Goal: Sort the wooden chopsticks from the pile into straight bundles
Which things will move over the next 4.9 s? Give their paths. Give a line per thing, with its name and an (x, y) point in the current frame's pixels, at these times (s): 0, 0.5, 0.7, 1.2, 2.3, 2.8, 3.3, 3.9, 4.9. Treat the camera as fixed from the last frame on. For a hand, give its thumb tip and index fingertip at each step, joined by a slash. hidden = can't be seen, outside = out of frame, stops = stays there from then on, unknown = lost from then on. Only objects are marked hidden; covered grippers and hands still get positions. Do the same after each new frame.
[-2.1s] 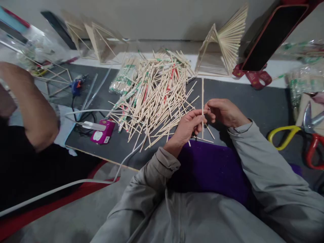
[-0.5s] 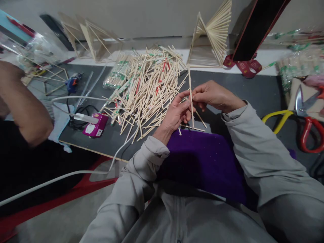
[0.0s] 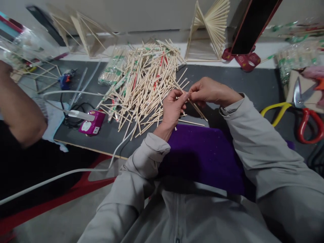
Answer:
wooden chopstick: (185, 95) (186, 97) (186, 97) (184, 95) (182, 97) (185, 98) (177, 94) (179, 93) (180, 91)
left hand: (189, 92)/(184, 98) (189, 92)/(183, 98) (189, 91)/(184, 99) (182, 88)/(183, 92) (180, 85)/(181, 95) (179, 85)/(181, 90) (169, 84)/(172, 87) (177, 87)/(176, 91) (183, 88)/(181, 90)
right hand: (187, 101)/(193, 104) (186, 102)/(193, 104) (187, 102)/(194, 104) (189, 94)/(192, 95) (186, 102)/(189, 106) (182, 101)/(187, 104) (195, 91)/(199, 91) (183, 101)/(187, 104) (186, 97)/(189, 100)

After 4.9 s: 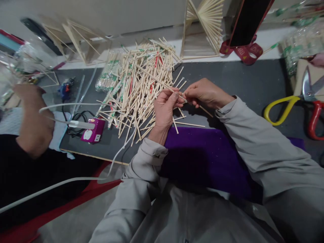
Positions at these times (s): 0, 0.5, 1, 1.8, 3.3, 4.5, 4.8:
wooden chopstick: (176, 93) (176, 98) (176, 101) (174, 98) (174, 98) (165, 90) (157, 78)
left hand: (179, 90)/(177, 91) (175, 87)/(173, 97) (177, 88)/(174, 99) (176, 88)/(173, 99) (174, 86)/(175, 93) (165, 83)/(168, 84) (179, 90)/(179, 91)
right hand: (183, 98)/(186, 101) (185, 104)/(185, 104) (183, 110)/(187, 115) (183, 106)/(187, 113) (179, 106)/(182, 110) (179, 102)/(183, 107) (185, 103)/(184, 108)

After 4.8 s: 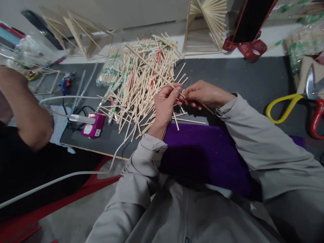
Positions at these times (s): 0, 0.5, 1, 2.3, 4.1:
wooden chopstick: (158, 73) (166, 101) (159, 98) (185, 88) (191, 86)
left hand: (180, 85)/(181, 86) (188, 92)/(189, 91) (188, 91)/(190, 90) (195, 95)/(193, 99) (202, 99)/(199, 104)
right hand: (186, 99)/(185, 104) (182, 90)/(186, 92) (196, 81)/(191, 83) (205, 72)/(202, 77) (246, 35)/(240, 36)

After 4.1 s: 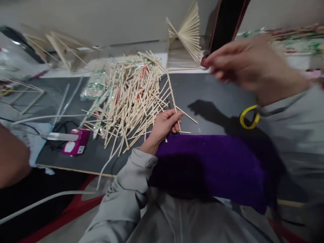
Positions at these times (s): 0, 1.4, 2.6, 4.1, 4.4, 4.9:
wooden chopstick: (174, 101) (176, 118) (175, 119) (175, 123) stops
left hand: (184, 113)/(183, 116) (181, 111)/(179, 115) (179, 110)/(178, 115) (182, 114)/(178, 121) stops
right hand: (212, 62)/(207, 63) (174, 104)/(174, 108) (174, 104)/(173, 109) (180, 97)/(175, 99) (184, 97)/(178, 99) (186, 94)/(182, 99)

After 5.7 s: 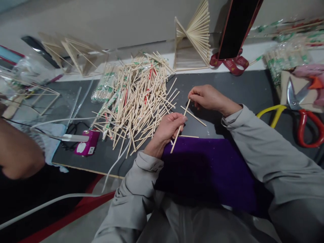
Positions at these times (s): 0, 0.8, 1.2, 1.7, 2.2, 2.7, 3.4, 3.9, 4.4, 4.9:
wooden chopstick: (181, 126) (176, 118) (181, 121) (182, 121) (170, 118) (164, 115) (166, 115) (164, 114) (169, 115) (164, 112)
wooden chopstick: hidden hidden hidden (167, 105) (173, 94) (163, 109) (161, 107) (159, 106) (165, 107) (166, 109)
left hand: (188, 117)/(184, 122) (179, 112)/(178, 116) (183, 118)/(183, 123) (183, 121)/(180, 124) (170, 108)/(170, 113) (162, 102)/(161, 112) (165, 103)/(164, 109) (162, 104)/(162, 107) (173, 110)/(173, 114) (170, 109)/(172, 108)
right hand: (191, 98)/(190, 102) (183, 115)/(184, 119) (192, 91)/(191, 92) (180, 91)/(178, 95) (187, 106)/(188, 108) (185, 121)/(178, 125) (186, 121)/(180, 125) (183, 120)/(180, 121) (182, 123)/(182, 126) (185, 112)/(184, 113)

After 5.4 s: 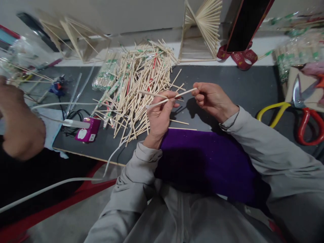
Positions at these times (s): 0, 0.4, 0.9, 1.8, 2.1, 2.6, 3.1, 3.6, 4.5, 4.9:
wooden chopstick: (165, 97) (171, 100) (168, 100) (169, 110) (179, 110) (179, 113) (180, 113) (177, 110) (168, 113) (168, 110)
wooden chopstick: (172, 98) (171, 95) (169, 95) (174, 106) (183, 113) (184, 118) (186, 118) (184, 113) (165, 113) (170, 112)
left hand: (175, 98)/(175, 96) (167, 93)/(169, 95) (165, 92)/(165, 91) (178, 100)/(175, 105) (189, 108)/(188, 112) (191, 111)/(186, 114) (193, 112)/(189, 115) (188, 105)/(188, 110) (163, 90)/(168, 100) (174, 99)/(172, 105)
right hand: (194, 89)/(194, 87) (187, 95)/(191, 94) (193, 91)/(190, 92) (191, 90)/(191, 94) (191, 88)/(186, 90) (189, 98)/(186, 100) (190, 99)/(189, 100) (190, 94)/(189, 100) (183, 109)/(183, 111) (189, 90)/(188, 92)

